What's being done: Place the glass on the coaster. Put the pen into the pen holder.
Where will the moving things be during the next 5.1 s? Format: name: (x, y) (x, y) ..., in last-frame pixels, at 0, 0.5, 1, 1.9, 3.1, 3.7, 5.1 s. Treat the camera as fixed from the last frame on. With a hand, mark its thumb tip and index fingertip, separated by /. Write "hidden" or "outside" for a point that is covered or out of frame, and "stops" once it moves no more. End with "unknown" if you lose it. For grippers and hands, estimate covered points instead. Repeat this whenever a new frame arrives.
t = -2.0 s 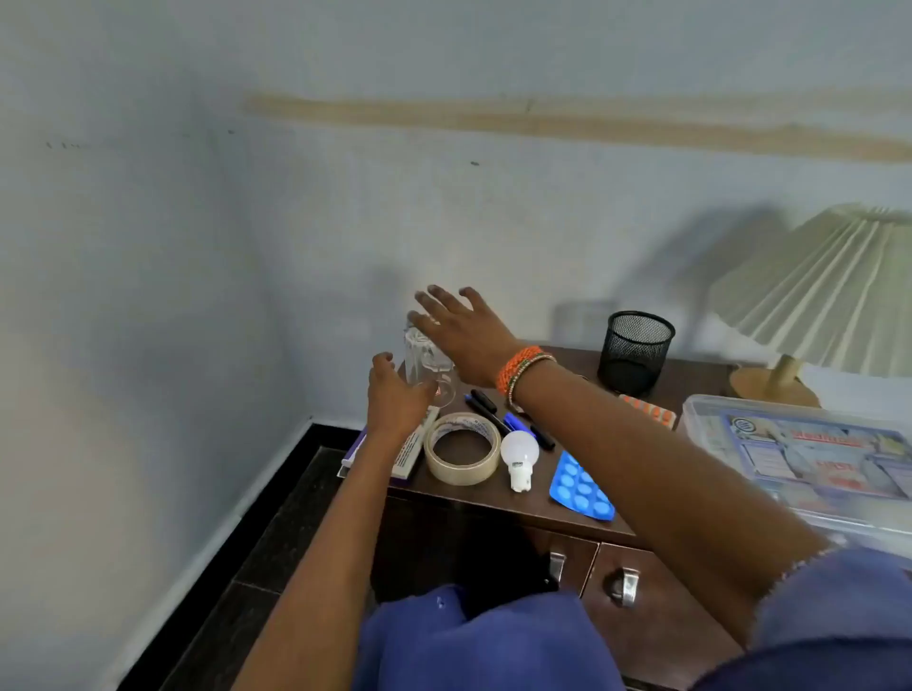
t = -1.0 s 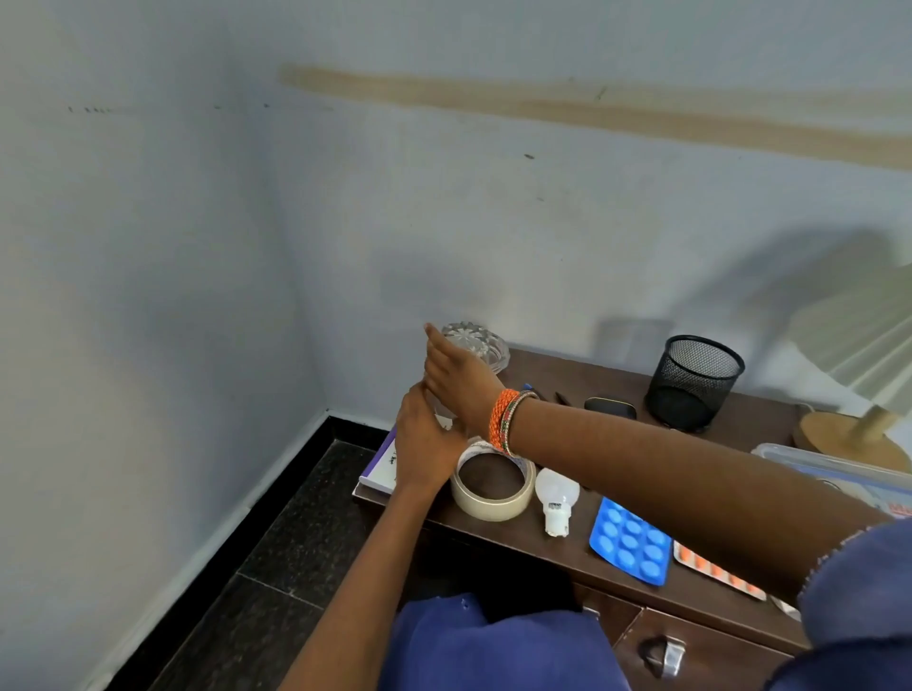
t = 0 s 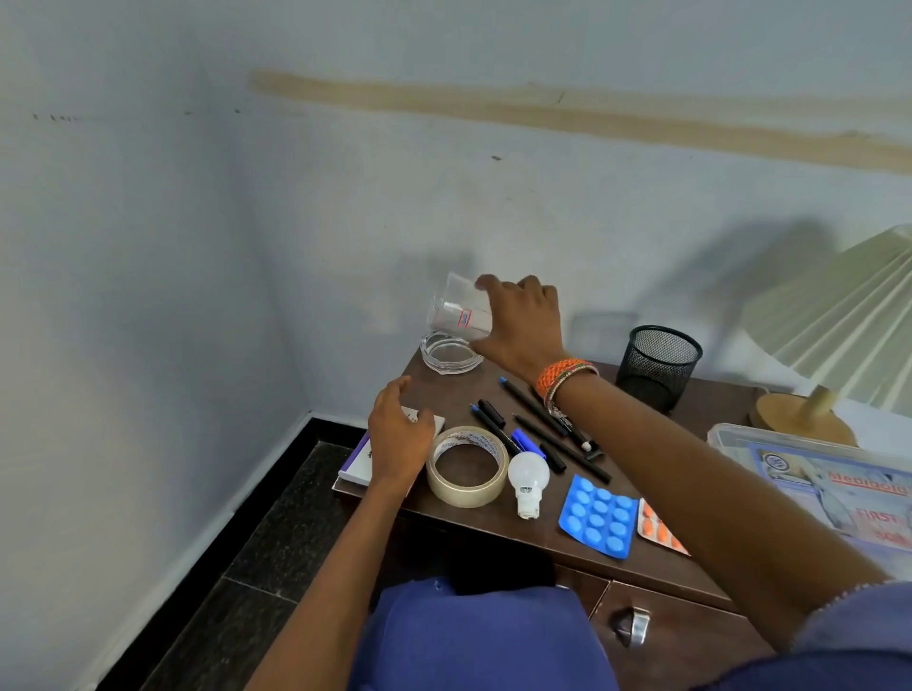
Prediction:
clear drinking glass: (467, 309) (495, 303) (462, 304) (450, 318) stops
black mesh pen holder: (657, 368) (657, 368) (657, 368) (657, 368) (657, 369) (551, 308) (537, 334)
left hand: (424, 406)/(408, 375) (426, 357)/(423, 344) (432, 368)/(430, 347) (432, 365)/(429, 339) (568, 375)/(573, 349) (472, 374)/(482, 347) (478, 384)/(492, 369)
right hand: (475, 335)/(482, 282) (474, 292)/(494, 304) (443, 320)/(474, 299) (428, 332)/(470, 303) (644, 371)/(668, 373) (547, 333)/(559, 327) (573, 369)/(568, 375)

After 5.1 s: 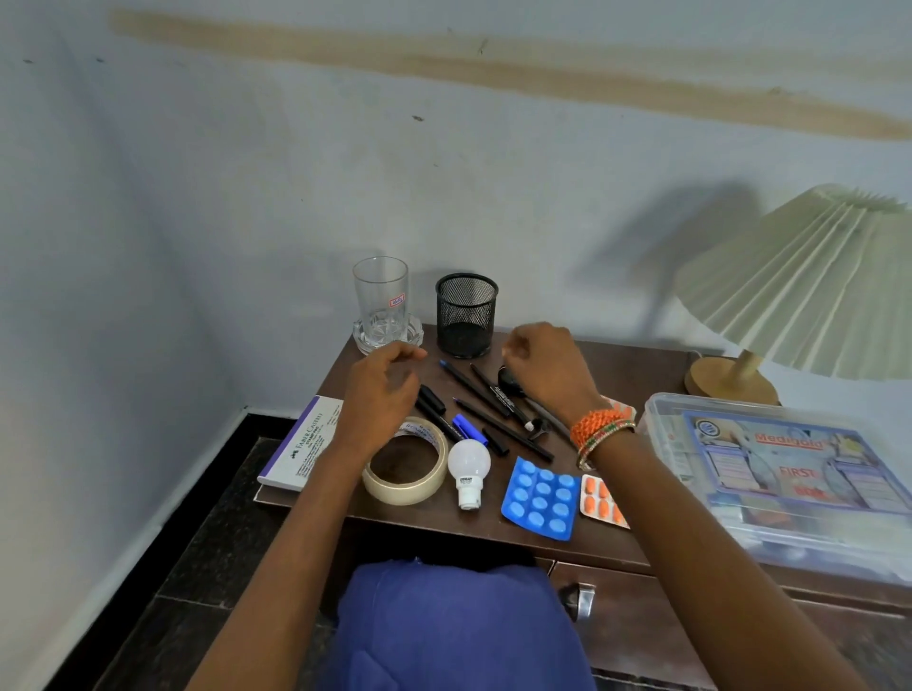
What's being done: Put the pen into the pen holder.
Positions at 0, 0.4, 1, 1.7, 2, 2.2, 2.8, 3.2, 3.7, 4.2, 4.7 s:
black pen with blue tip: (503, 430) (482, 422) (509, 395) (548, 372) (557, 351) (553, 357) (542, 366) (531, 370) (513, 378) (502, 381) (503, 346)
black pen cap: (494, 442) (494, 442) (494, 442) hidden hidden hidden (498, 340) (498, 350) (491, 369) (481, 365) (477, 337)
left hand: (412, 371)/(426, 354) (405, 386)/(419, 371) (445, 391)/(460, 384) (503, 423)/(495, 409) (512, 426)/(485, 402) (515, 418)/(500, 409) (490, 331)/(497, 335) (506, 350)/(508, 352) (491, 372)/(507, 364) (485, 368)/(496, 367) (470, 329)/(482, 326)
right hand: (511, 348)/(506, 354) (478, 394)/(483, 389) (491, 380)/(491, 386) (551, 337)/(552, 336) (567, 346)/(564, 345) (566, 358)/(562, 357) (550, 367)/(539, 351) (537, 375)/(526, 353) (516, 389)/(543, 344) (501, 386)/(507, 393) (546, 394)/(530, 353)

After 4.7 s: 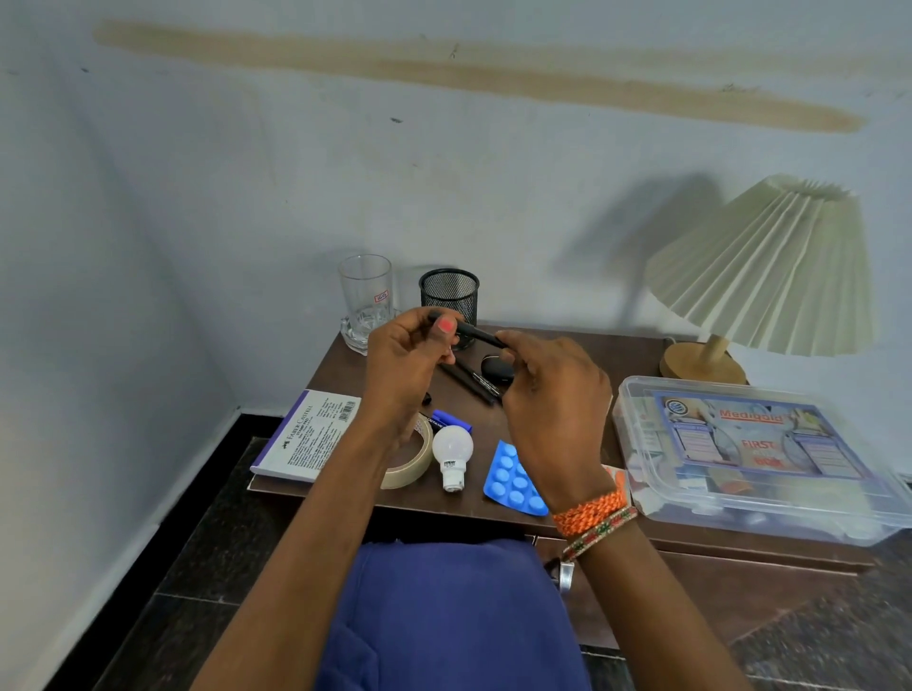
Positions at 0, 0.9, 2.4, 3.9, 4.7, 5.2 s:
black pen with blue tip: (484, 336) (477, 336) (451, 298) (457, 287) stops
black pen cap: (453, 325) (451, 323) (466, 259) stops
black pen with blue tip: (420, 403) (420, 403) (420, 403) (420, 408) (427, 335) (447, 336)
black pen cap: (416, 388) (416, 388) (416, 388) (446, 340) (513, 340) (496, 323)
left hand: (448, 318)/(459, 314) (464, 320)/(468, 321) (420, 324)/(437, 286) (412, 381)/(393, 368) (404, 303)/(418, 312) (453, 331)/(465, 338)
right hand: (520, 377)/(503, 338) (473, 334)/(473, 337) (461, 250)/(472, 258) (444, 350)/(455, 356) (505, 347)/(507, 345) (496, 320)/(509, 310)

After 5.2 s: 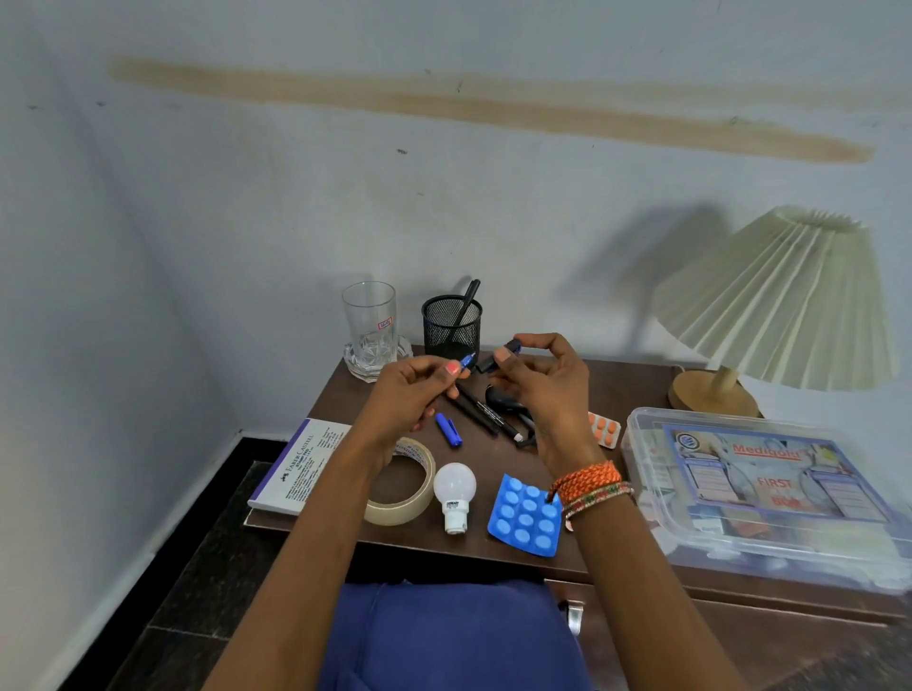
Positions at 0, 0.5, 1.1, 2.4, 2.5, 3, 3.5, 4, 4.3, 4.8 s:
black pen with blue tip: (449, 375) (451, 392) (451, 391) (478, 274) (470, 273) (449, 314) stops
black pen cap: (500, 355) (487, 359) (471, 368) (512, 261) (496, 264) (452, 281) (442, 291) stops
black pen with blue tip: (473, 413) (473, 413) (473, 413) (473, 413) (473, 413) (473, 413) (473, 413) (473, 413) (449, 405) (444, 389)
left hand: (456, 362)/(468, 369) (452, 385)/(464, 378) (447, 375)/(457, 360) (421, 357)/(423, 347) (425, 354)/(421, 330) (433, 349)/(429, 309) (428, 349)/(429, 313) (418, 392)/(437, 368) (420, 417)/(441, 392) (398, 399)/(412, 388)
right hand: (500, 352)/(514, 341) (490, 355)/(506, 339) (485, 350)/(483, 353) (509, 260)/(518, 252) (497, 265)/(502, 253) (450, 280)/(452, 277) (469, 279)/(456, 253) (459, 395)/(469, 388) stops

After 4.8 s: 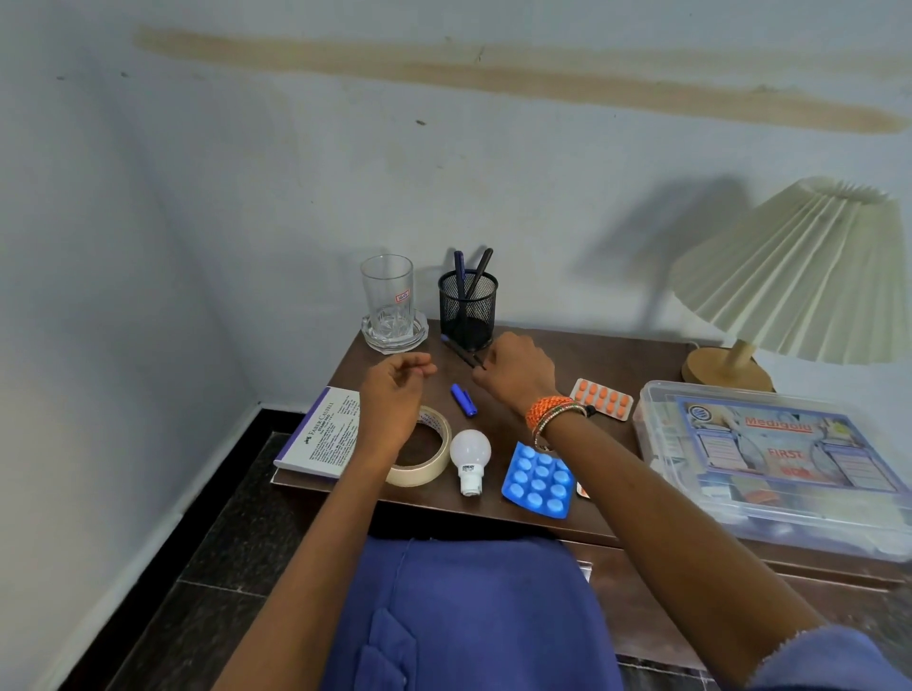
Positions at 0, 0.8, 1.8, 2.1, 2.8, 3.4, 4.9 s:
black pen with blue tip: (465, 353) (419, 336) (463, 366) (473, 376) (477, 375) (485, 366) (484, 312)
black pen cap: (556, 396) (556, 396) (554, 379) (544, 348) (530, 341) (510, 343) (498, 293)
left hand: (416, 369)/(429, 358) (424, 341)/(434, 341) (452, 371)/(463, 369) (462, 384)/(469, 373) (469, 386)/(475, 366) (486, 365)/(488, 354) (453, 354)/(471, 307)
right hand: (475, 367)/(489, 363) (449, 384)/(440, 379) (564, 381)/(565, 375) (541, 355)/(533, 353) (529, 346)/(542, 328) (535, 340)/(520, 329) (490, 299)/(502, 280)

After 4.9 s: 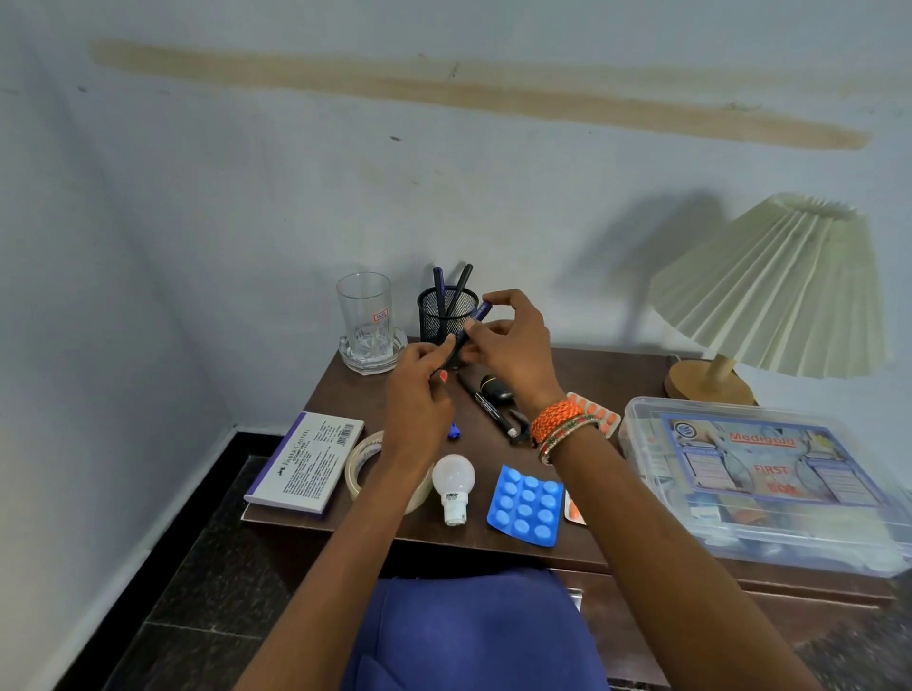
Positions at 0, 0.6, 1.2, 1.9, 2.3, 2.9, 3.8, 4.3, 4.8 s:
black pen with blue tip: (465, 335) (468, 299) (458, 310) stops
black pen cap: (479, 315) (483, 272) (471, 285) stops
black marker with white lettering: (489, 407) (489, 407) (489, 407) (475, 377) (403, 367) (401, 374) (429, 357) (436, 360) (444, 366)
blue marker cap: (453, 432) (453, 432) (453, 432) (453, 432) (453, 432) (448, 384) (516, 343) stops
left hand: (434, 377)/(452, 328) (416, 347)/(427, 305) (418, 360)/(432, 321) (440, 392)/(450, 379) (411, 364)/(419, 368) (381, 386)/(394, 371) (403, 369)/(421, 341) (413, 370)/(433, 343) (424, 374)/(443, 346)
right hand: (471, 320)/(483, 301) (481, 285)/(482, 265) (499, 342)/(508, 351) (486, 389)/(497, 402) (443, 392)/(436, 390) (449, 393)/(456, 390) (532, 350)/(525, 328) stops

